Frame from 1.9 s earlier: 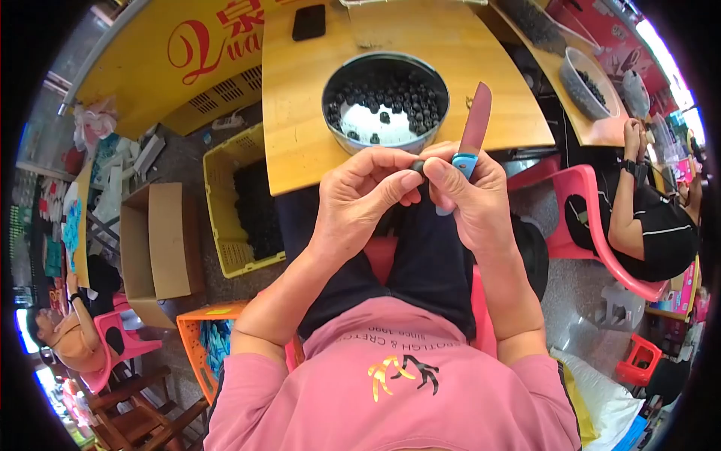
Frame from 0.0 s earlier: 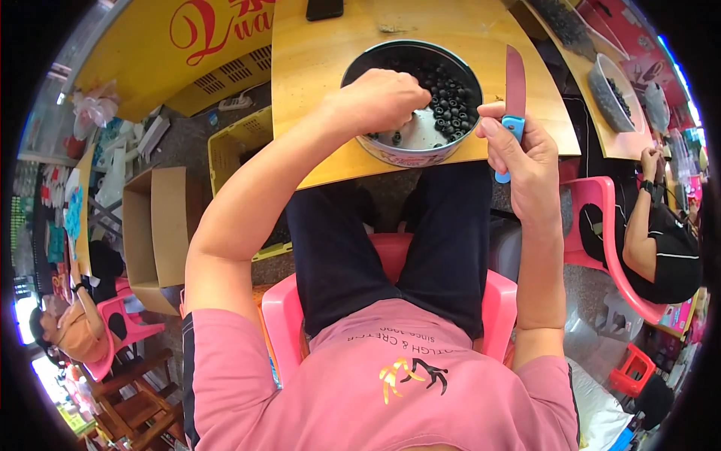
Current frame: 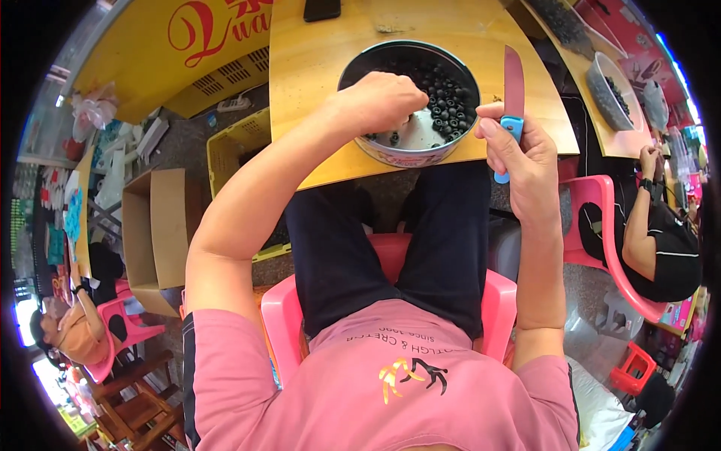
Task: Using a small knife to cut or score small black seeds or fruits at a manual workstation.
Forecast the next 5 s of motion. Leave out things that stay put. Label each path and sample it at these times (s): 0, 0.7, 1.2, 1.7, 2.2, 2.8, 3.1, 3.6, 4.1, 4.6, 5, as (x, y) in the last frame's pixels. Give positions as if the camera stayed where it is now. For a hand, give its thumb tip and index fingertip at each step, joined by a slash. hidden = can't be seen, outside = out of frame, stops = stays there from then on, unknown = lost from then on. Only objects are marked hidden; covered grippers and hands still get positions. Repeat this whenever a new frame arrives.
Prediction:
small knife with blue handle: (513, 115) (481, 110) (493, 107) (486, 103) (446, 117) (441, 119) (475, 92) (457, 105) (500, 105) (513, 114) (495, 114)
small round black seed: hidden (444, 105) (446, 112) (439, 116) (438, 121) (437, 127) (436, 131) (403, 128) hidden hidden hidden
small round black seed: hidden hidden hidden hidden hidden hidden hidden hidden (399, 139) (422, 124) (444, 109)
left hand: (399, 112)/(403, 107) (442, 125)/(442, 92) (442, 125)/(445, 102) (435, 128)/(437, 110) (426, 123)/(426, 112) (423, 122)/(424, 110) (428, 137)/(434, 121) (393, 143)/(398, 118) (321, 119)/(325, 101) (402, 130)/(405, 118) (449, 128)/(444, 89)
right hand: (489, 124)/(483, 110) (473, 110)/(452, 109) (465, 115)/(458, 106) (465, 114)/(449, 116) (458, 125)/(458, 103) (453, 127)/(451, 101) (464, 103)/(465, 87) (432, 113)/(418, 116) (481, 105)/(468, 104) (495, 113)/(482, 113) (468, 116)/(458, 102)

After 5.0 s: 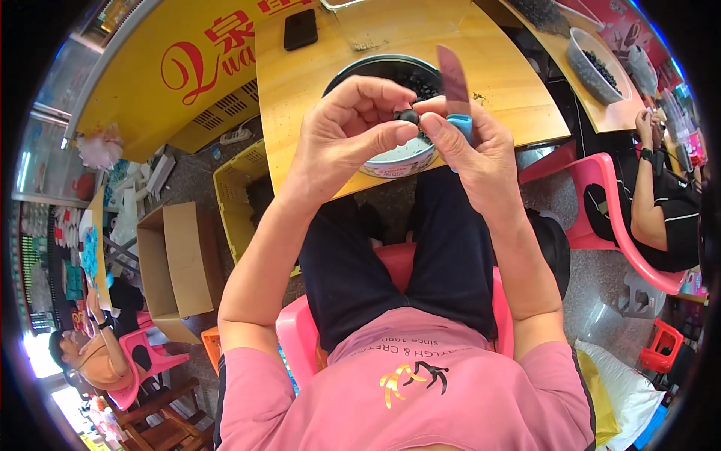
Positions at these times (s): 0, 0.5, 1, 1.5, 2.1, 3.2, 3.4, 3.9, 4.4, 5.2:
small knife with blue handle: (458, 112) (458, 109) (452, 107) (413, 125) (429, 100) (375, 158) (388, 152) (391, 149) (417, 114) (463, 106)
small round black seed: (409, 117) (410, 119) (408, 125) (398, 115) (398, 149) (351, 145) (364, 140) (374, 138) (374, 131) hidden
left hand: (413, 134)/(404, 98) (405, 134)/(410, 109) (403, 141)/(407, 120) (395, 130)/(394, 115) (390, 161)/(394, 142) (346, 163)/(343, 140) (361, 157)/(362, 138) (367, 152)/(367, 131) (368, 144)/(372, 122) (308, 142)/(312, 133)
right hand: (431, 119)/(422, 107) (425, 123)/(419, 114) (423, 120)/(419, 119) (427, 132)/(422, 113) (437, 111)/(440, 99) (391, 160)/(381, 141) (404, 154)/(394, 131) (405, 146)/(395, 123) (390, 134)/(394, 134) (444, 116)/(438, 113)

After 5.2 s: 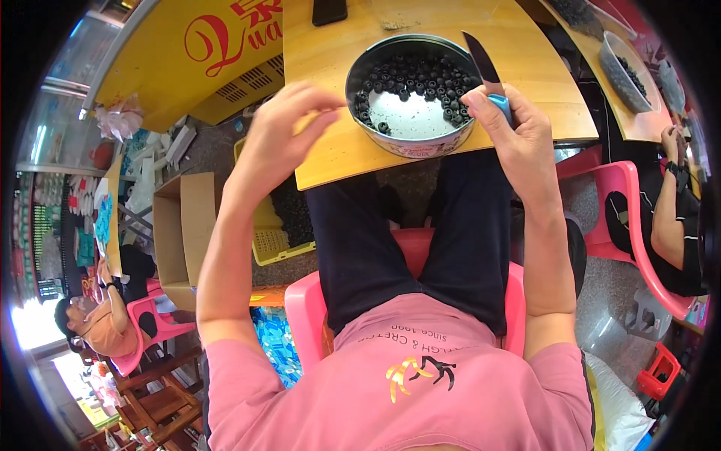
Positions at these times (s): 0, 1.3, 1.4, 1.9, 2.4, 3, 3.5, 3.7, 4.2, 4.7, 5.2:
small knife with blue handle: (495, 91) (485, 94) (484, 95) (476, 88) (468, 89) (443, 113) (447, 114) (445, 113) (503, 78) stops
small round black seed: (384, 127) (438, 103) (438, 103) (434, 105) (430, 108) (421, 101) (425, 101) (426, 100) (275, 148) hidden hidden
left hand: (333, 115)/(337, 106) (431, 118)/(433, 93) (430, 117)/(432, 93) (432, 115)/(435, 100) (428, 119)/(429, 103) (418, 116)/(418, 99) (424, 117)/(422, 101) (421, 118)/(421, 101) (280, 156)/(277, 146) (417, 110)/(421, 102) (442, 89)/(445, 74)
right hand: (475, 99)/(469, 96) (456, 104)/(447, 105) (456, 104)/(447, 105) (452, 101)/(447, 101) (446, 103)/(444, 104) (458, 120)/(452, 98) (464, 119)/(457, 93) (462, 119)/(455, 93) (496, 83)/(497, 70) (505, 83)/(505, 70) (495, 88)/(489, 77)

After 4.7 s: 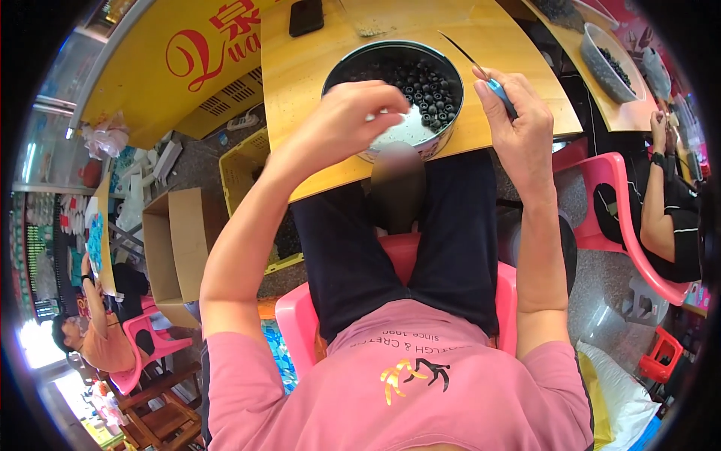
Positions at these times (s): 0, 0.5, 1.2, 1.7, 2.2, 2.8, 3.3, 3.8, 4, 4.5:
small knife with blue handle: (488, 79) (482, 80) (441, 96) (445, 96) (433, 95) (413, 108) (491, 70) (490, 75) (484, 78) (441, 98)
small round black seed: hidden (419, 90) (403, 107) (399, 114) (390, 109) (384, 121) hidden hidden hidden hidden
small round black seed: hidden (428, 126) (428, 126) (428, 126) (428, 126) (428, 126) (428, 126) (429, 111) (429, 106) (397, 114)
left hand: (394, 118)/(397, 110) (417, 96)/(421, 80) (396, 120)/(392, 102) (396, 124)/(392, 105) (385, 121)/(388, 102) (374, 129)/(377, 114) (251, 167)/(244, 158) (419, 124)/(428, 117) (421, 115)/(422, 99) (403, 123)/(394, 103)
right hand: (482, 85)/(482, 72) (471, 91)/(465, 80) (418, 106)/(409, 108) (420, 106)/(414, 112) (417, 110)/(413, 106) (426, 112)/(423, 93) (484, 75)/(486, 66) (483, 81)/(483, 69) (472, 85)/(470, 75) (417, 113)/(408, 107)

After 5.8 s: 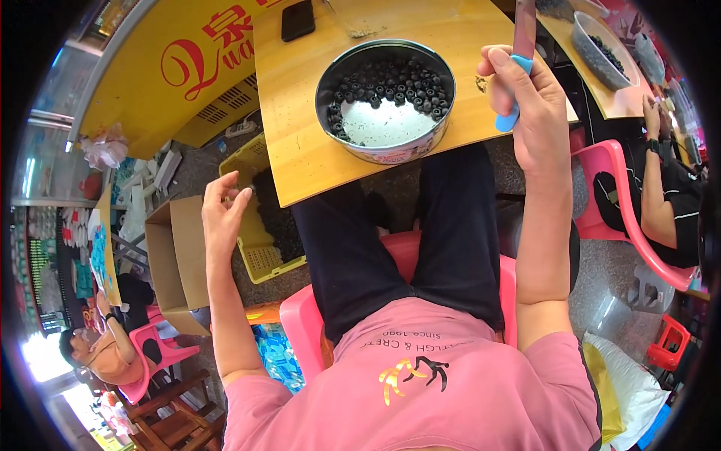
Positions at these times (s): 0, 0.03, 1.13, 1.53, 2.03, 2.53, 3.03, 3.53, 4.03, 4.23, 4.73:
small knife with blue handle: (523, 55) (524, 55) (455, 79) (456, 83) (447, 86) (426, 88) (400, 110) (420, 81) (410, 93) (437, 79) (488, 70)
small round black seed: hidden hidden (404, 99) (417, 102) (405, 105) (395, 105) (386, 118) (376, 133) (381, 122) (326, 127) hidden
left hand: (242, 185)/(236, 172) (241, 185)/(235, 173) (410, 108)/(407, 90) (417, 118)/(410, 101) (408, 119)/(405, 103) (393, 117)/(393, 103) (375, 118)/(376, 103) (367, 141)/(373, 130) (372, 131)/(381, 117) (324, 141)/(321, 124) (291, 146)/(287, 136)
right hand: (494, 58)/(480, 55) (497, 56)/(483, 53) (421, 93)/(423, 91) (432, 90)/(428, 94) (423, 98)/(416, 97) (417, 100)/(414, 87) (412, 117)/(405, 94) (425, 93)/(424, 77) (394, 104)/(375, 105) (417, 89)/(404, 85) (469, 75)/(456, 68)

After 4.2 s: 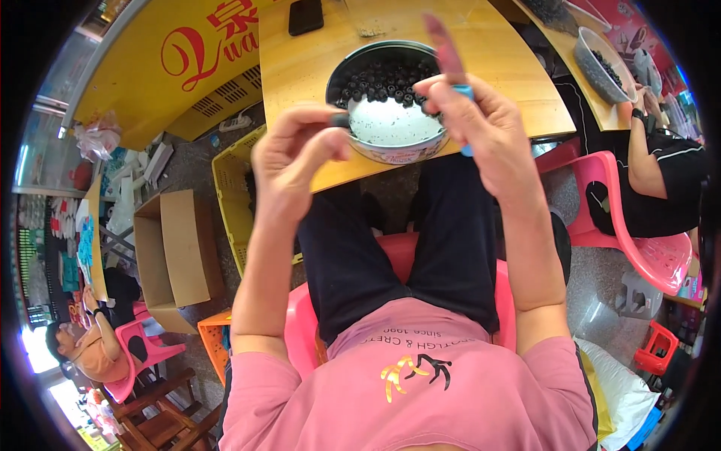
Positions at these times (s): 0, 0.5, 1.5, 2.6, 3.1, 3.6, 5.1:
small knife with blue handle: (457, 82) (504, 78) (468, 98) (446, 90) (525, 86) (503, 94) (465, 92)
small round black seed: hidden hidden (418, 102) (404, 115) hidden hidden hidden
left hand: (338, 135)/(335, 117) (298, 139)/(294, 128) (401, 99)/(414, 91) (398, 126)/(401, 111) (251, 168)/(243, 158) (384, 100)/(387, 88) (410, 116)/(407, 101)
right hand: (438, 90)/(423, 85) (486, 81)/(472, 74) (445, 108)/(433, 98) (419, 103)/(418, 105) (501, 84)/(495, 85) (481, 97)/(477, 102) (429, 107)/(424, 101)

